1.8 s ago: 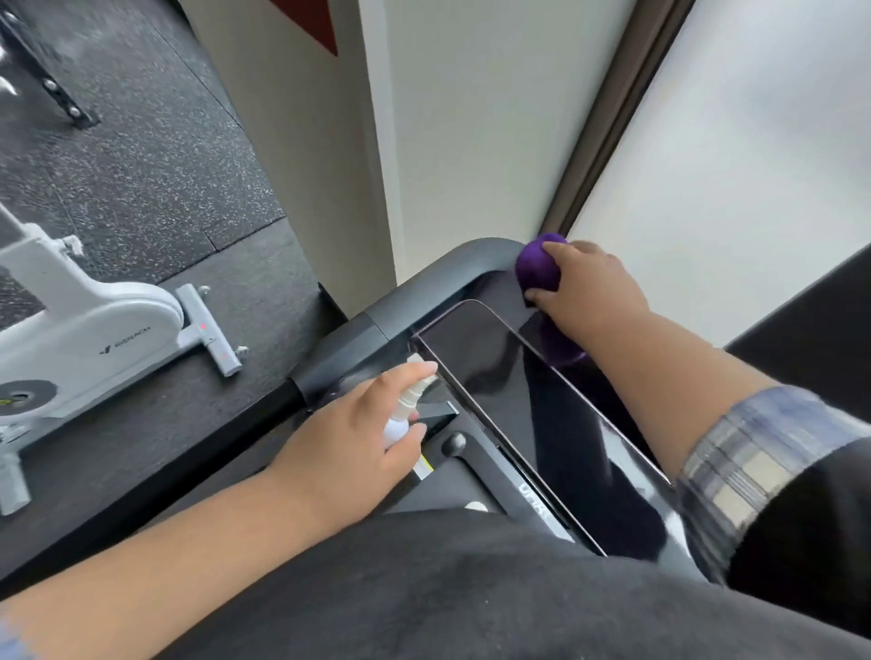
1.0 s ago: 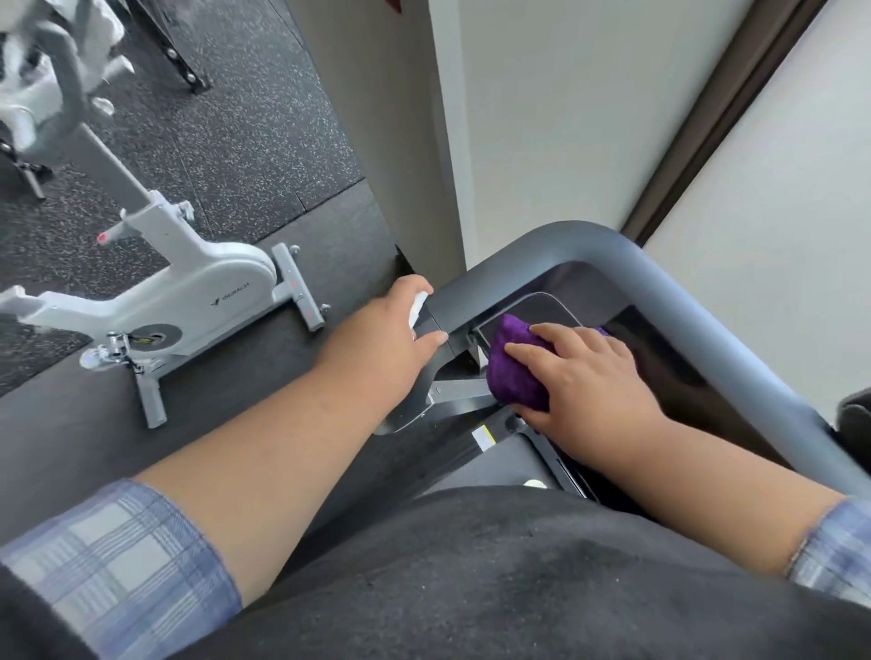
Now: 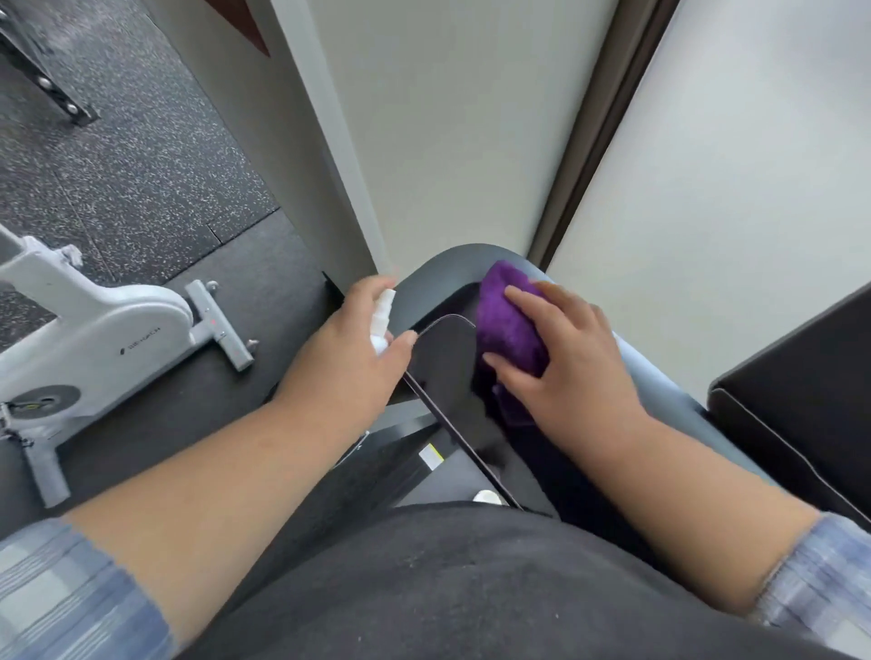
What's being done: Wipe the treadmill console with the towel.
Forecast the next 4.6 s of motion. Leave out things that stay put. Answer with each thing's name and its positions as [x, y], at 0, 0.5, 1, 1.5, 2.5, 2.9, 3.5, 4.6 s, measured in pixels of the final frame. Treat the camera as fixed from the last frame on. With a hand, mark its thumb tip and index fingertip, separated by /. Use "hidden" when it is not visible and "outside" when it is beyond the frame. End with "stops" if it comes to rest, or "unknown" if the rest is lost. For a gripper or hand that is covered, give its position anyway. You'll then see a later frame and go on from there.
purple towel: [514, 337] [428, 289] [386, 323] [244, 383] [313, 372] [393, 313] [553, 317] [321, 362]
small white spray bottle: [380, 331] [340, 440] [313, 421] [243, 438] [273, 434] [312, 435] [341, 448] [265, 519]
left hand: [411, 333]/[397, 285] [364, 447]/[363, 394] [319, 433]/[325, 365] [274, 438]/[234, 367] [297, 434]/[287, 367] [335, 439]/[328, 365] [362, 458]/[365, 381] [291, 520]/[282, 445]
right hand: [492, 358]/[509, 290] [429, 334]/[404, 259] [396, 358]/[362, 298] [278, 432]/[244, 395] [323, 396]/[283, 359] [410, 346]/[373, 288] [528, 335]/[553, 271] [349, 397]/[296, 341]

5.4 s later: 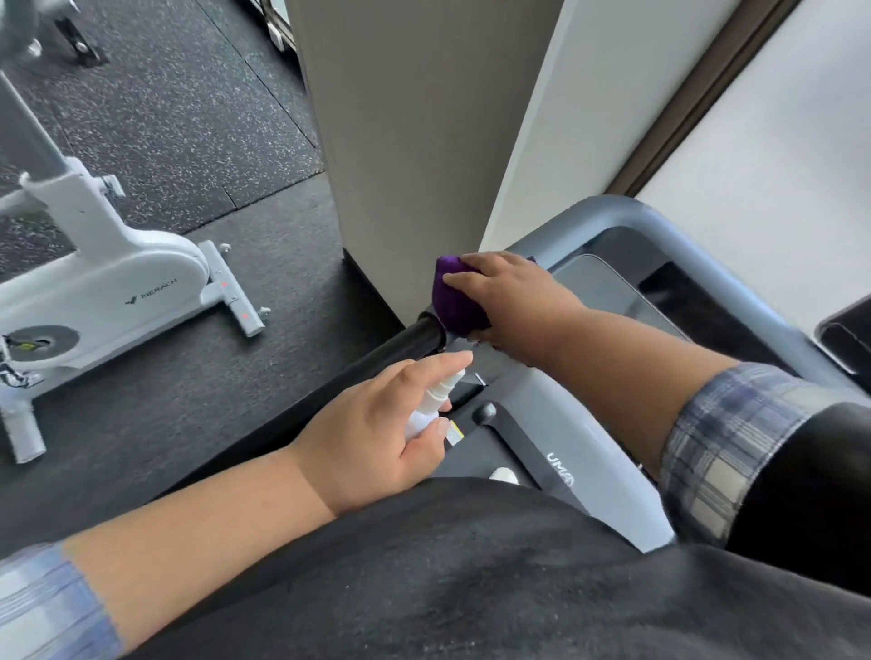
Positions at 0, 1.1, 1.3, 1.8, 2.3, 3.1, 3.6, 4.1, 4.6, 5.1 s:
purple towel: [459, 297] [612, 402] [700, 451] [864, 545] [841, 523] [763, 443] [803, 511] outside outside outside
small white spray bottle: [427, 408] [584, 455] [695, 492] outside [841, 514] [753, 321] outside outside outside outside
left hand: [445, 421]/[465, 348] [587, 471]/[666, 426] [678, 507]/[818, 491] [868, 617]/outside [835, 528]/outside [750, 328]/[784, 303] outside outside outside outside
right hand: [466, 334]/[446, 272] [588, 435]/[622, 369] [669, 478]/[711, 413] [827, 570]/outside [803, 541]/[858, 485] [724, 467]/[767, 423] [770, 529]/[814, 481] [861, 654]/outside outside outside

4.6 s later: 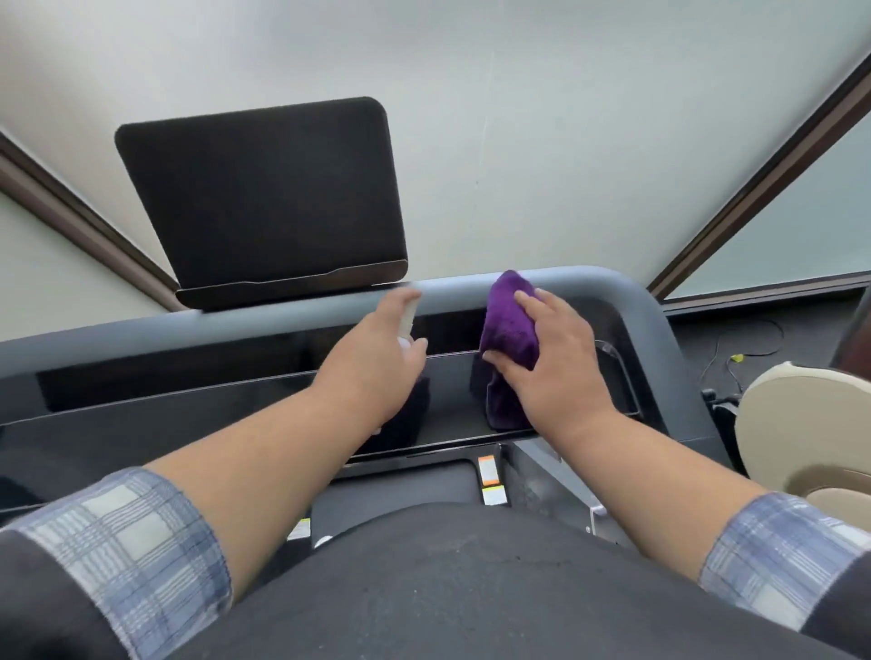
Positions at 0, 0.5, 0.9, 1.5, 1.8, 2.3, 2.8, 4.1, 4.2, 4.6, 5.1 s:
purple towel: [510, 337] [425, 331] [395, 342] [192, 362] [72, 375] [148, 355] [77, 352] [547, 312] [546, 313] [459, 299] [562, 297]
small white spray bottle: [406, 329] [281, 434] [160, 445] [16, 465] outside outside outside [424, 366] [428, 365] [419, 367] [467, 357]
left hand: [417, 336]/[415, 288] [306, 438]/[288, 386] [191, 448]/[165, 394] [55, 462]/[20, 408] outside outside outside [445, 391]/[462, 338] [451, 391]/[468, 335] [443, 389]/[462, 333] [485, 383]/[511, 329]
right hand: [488, 354]/[520, 293] [379, 346]/[399, 287] [355, 348]/[390, 293] [149, 401]/[154, 337] [38, 438]/[0, 365] [122, 387]/[121, 325] [47, 403]/[12, 349] [515, 330]/[527, 279] [504, 325]/[518, 276] [424, 326]/[412, 274] [522, 312]/[536, 266]

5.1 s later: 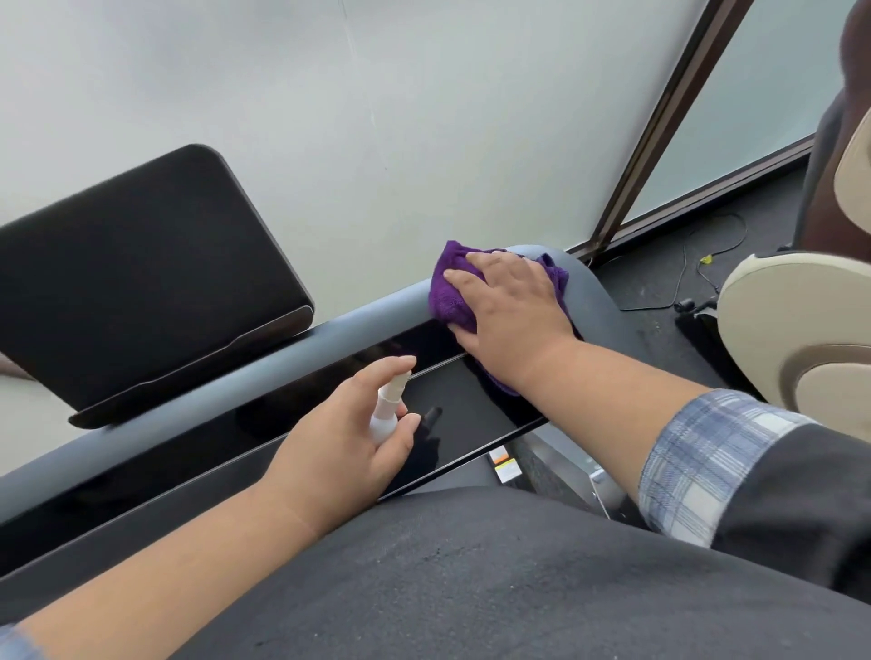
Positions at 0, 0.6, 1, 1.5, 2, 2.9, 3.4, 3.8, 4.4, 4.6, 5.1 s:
purple towel: [487, 293] [419, 335] [485, 405] [674, 423] [544, 270] [427, 295] [527, 275] [435, 293] [655, 420] [722, 515] [664, 524]
small white spray bottle: [385, 414] [344, 404] [443, 325] [526, 394] [477, 396] [428, 393] [419, 383] [422, 382] [527, 410] [574, 390] [611, 333]
left hand: [417, 430]/[421, 371] [372, 428]/[381, 368] [466, 339]/[474, 282] [548, 418]/[573, 360] [503, 417]/[518, 356] [458, 406]/[456, 342] [448, 394]/[447, 331] [450, 398]/[452, 334] [546, 436]/[574, 380] [591, 408]/[625, 360] [598, 343]/[630, 316]
right hand: [450, 321]/[452, 267] [383, 379]/[373, 317] [458, 438]/[462, 378] [636, 441]/[698, 382] [520, 287]/[549, 238] [434, 338]/[395, 282] [515, 310]/[503, 238] [438, 331]/[420, 268] [631, 457]/[669, 378] [689, 553]/[736, 476] [628, 570]/[670, 477]

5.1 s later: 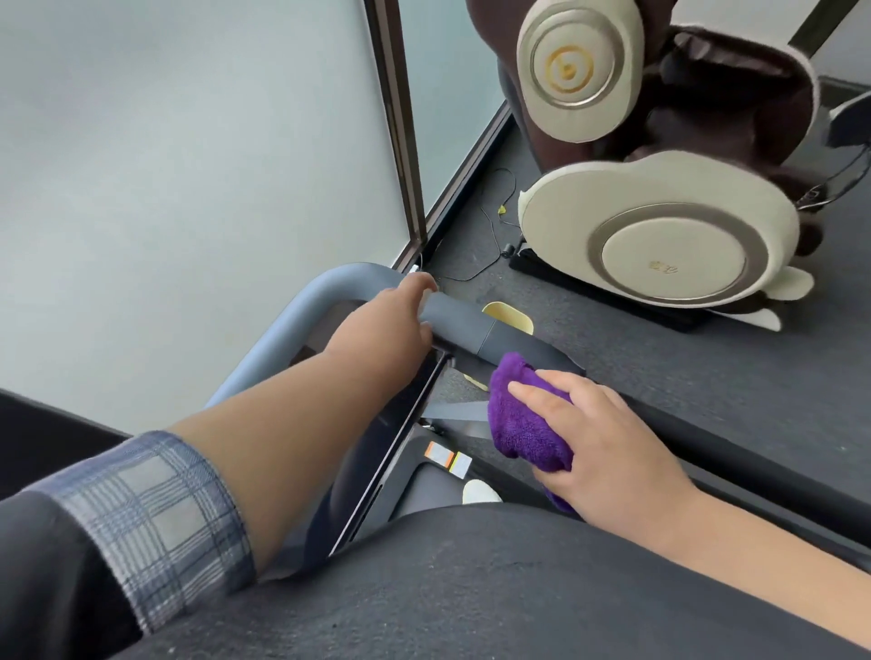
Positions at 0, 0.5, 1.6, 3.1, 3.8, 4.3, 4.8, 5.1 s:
purple towel: [531, 419] [462, 385] [272, 379] [487, 344] [455, 319] [302, 317] [271, 391] [363, 360]
small white spray bottle: [422, 305] [310, 341] [226, 518] [315, 466] [355, 414] [270, 488] [290, 490] [292, 517]
left hand: [418, 318]/[427, 284] [304, 357]/[296, 320] [278, 507]/[197, 461] [356, 477]/[338, 410] [386, 426]/[373, 363] [310, 486]/[275, 426] [335, 489]/[304, 426] [337, 518]/[314, 454]
right hand: [532, 471]/[513, 383] [473, 432]/[435, 355] [292, 437]/[223, 403] [471, 367]/[468, 304] [442, 353]/[437, 288] [323, 354]/[261, 315] [287, 413]/[238, 394] [375, 397]/[351, 350]

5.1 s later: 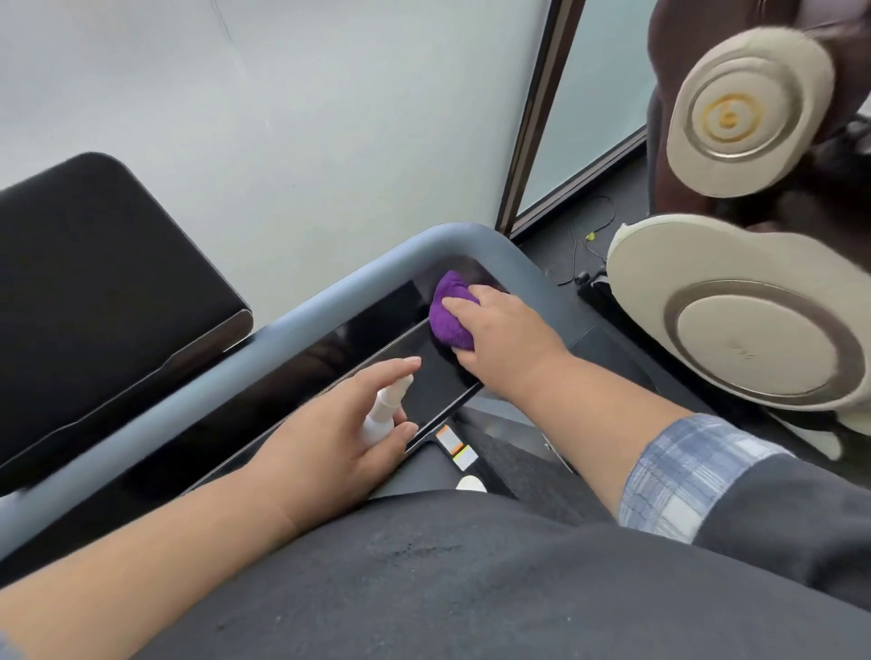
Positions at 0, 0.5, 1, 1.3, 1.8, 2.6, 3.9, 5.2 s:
purple towel: [456, 313] [455, 325] [323, 371] [382, 457] outside outside outside outside
small white spray bottle: [381, 415] [247, 494] [179, 511] [265, 489] [634, 651] hidden outside outside
left hand: [412, 434]/[424, 367] [291, 510]/[288, 437] [229, 519]/[215, 459] [310, 504]/[297, 429] outside unknown
right hand: [455, 350]/[448, 300] [432, 311]/[448, 259] [286, 420]/[272, 361] [354, 451]/[373, 382] [623, 648]/[695, 575] outside outside outside

